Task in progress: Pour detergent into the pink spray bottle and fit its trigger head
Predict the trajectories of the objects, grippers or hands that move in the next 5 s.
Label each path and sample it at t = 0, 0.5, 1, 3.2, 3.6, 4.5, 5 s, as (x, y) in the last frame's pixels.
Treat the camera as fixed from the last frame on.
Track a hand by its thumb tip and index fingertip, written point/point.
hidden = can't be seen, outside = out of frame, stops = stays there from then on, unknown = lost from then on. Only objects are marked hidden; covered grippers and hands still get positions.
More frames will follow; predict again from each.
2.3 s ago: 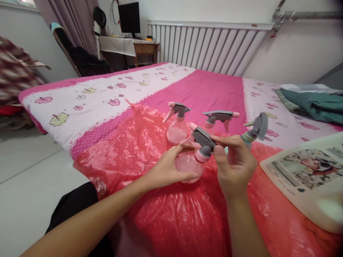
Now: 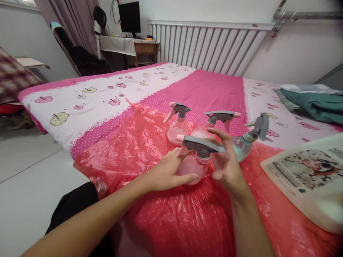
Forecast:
grey and pink trigger spray head: (201, 146) (204, 156) (203, 157) (202, 153) (197, 143) (215, 162) (221, 157)
right hand: (215, 181)/(207, 131) (257, 155)/(205, 130) (186, 174)/(207, 123) (181, 175)/(198, 151) (198, 154)/(205, 144) (261, 210)/(211, 137) (208, 159)/(213, 130)

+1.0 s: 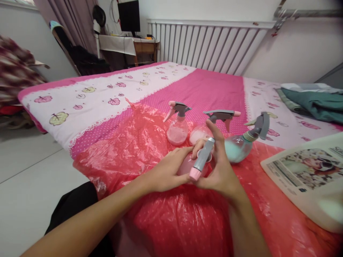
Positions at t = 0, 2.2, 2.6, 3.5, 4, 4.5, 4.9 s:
grey and pink trigger spray head: (203, 157) (202, 152) (197, 143) (215, 162) (221, 156) (217, 144) (207, 136)
right hand: (186, 174)/(207, 122) (180, 175)/(198, 151) (198, 153)/(204, 144) (262, 210)/(211, 136) (208, 159)/(213, 129) (206, 143)/(226, 129) (204, 155)/(216, 120)

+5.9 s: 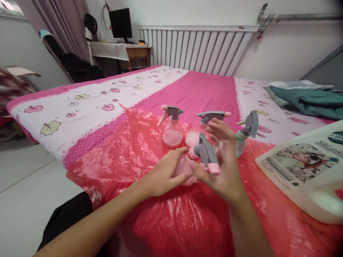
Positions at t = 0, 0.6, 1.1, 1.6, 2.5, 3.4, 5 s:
grey and pink trigger spray head: (206, 153) (201, 138) (206, 163) (209, 163) (198, 142) (209, 145) (194, 159)
right hand: (188, 163)/(207, 127) (210, 140)/(210, 130) (222, 178)/(204, 133) (187, 206)/(188, 141) (224, 144)/(203, 131) (211, 145)/(221, 124) (187, 214)/(192, 133)

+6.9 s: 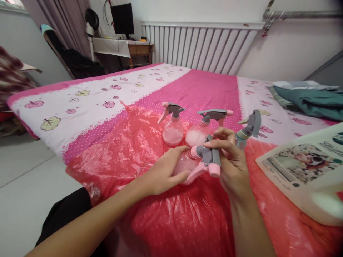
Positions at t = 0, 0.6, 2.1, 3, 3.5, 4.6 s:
grey and pink trigger spray head: (210, 155) (210, 161) (200, 136) (211, 154) (210, 161) (205, 137)
right hand: (210, 146)/(207, 144) (242, 180)/(195, 140) (210, 145)/(202, 129) (209, 152)/(201, 130) (235, 164)/(211, 140) (224, 151)/(214, 132)

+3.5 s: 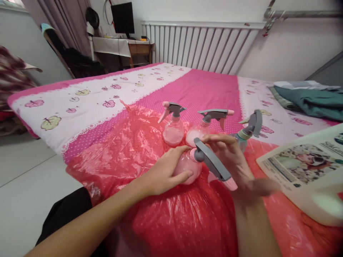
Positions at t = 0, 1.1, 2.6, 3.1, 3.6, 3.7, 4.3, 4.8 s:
grey and pink trigger spray head: (212, 161) (206, 136) (192, 145) (192, 147) (193, 144) (196, 145) (210, 148) (210, 139)
left hand: (193, 174)/(191, 147) (193, 173)/(192, 147) (196, 175)/(199, 150) (198, 175)/(205, 160) (190, 172)/(194, 153) (192, 172)/(194, 149) stops
right hand: (237, 164)/(212, 139) (225, 151)/(215, 132) (175, 173)/(197, 128) (174, 169)/(196, 134) (185, 165)/(196, 128) (190, 166)/(195, 132) (213, 169)/(201, 136) (222, 140)/(222, 133)

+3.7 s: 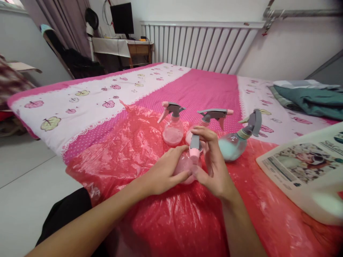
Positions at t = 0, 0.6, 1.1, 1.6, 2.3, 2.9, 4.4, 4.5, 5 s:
grey and pink trigger spray head: (195, 145) (208, 148) (209, 139) (207, 140) (208, 139) (208, 140) (214, 153) (214, 151) (203, 145)
left hand: (191, 172)/(193, 148) (195, 175)/(193, 148) (193, 173)/(191, 147) (194, 174)/(191, 147) (193, 174)/(192, 147) (193, 174)/(192, 147) (193, 173)/(197, 145) (193, 172)/(199, 146) (188, 168)/(193, 139)
right hand: (189, 165)/(194, 132) (211, 169)/(200, 136) (221, 139)/(221, 133) (218, 136)/(213, 126) (225, 133)/(220, 132) (224, 136)/(223, 133) (208, 143)/(206, 138) (208, 144)/(203, 133) (217, 171)/(204, 128)

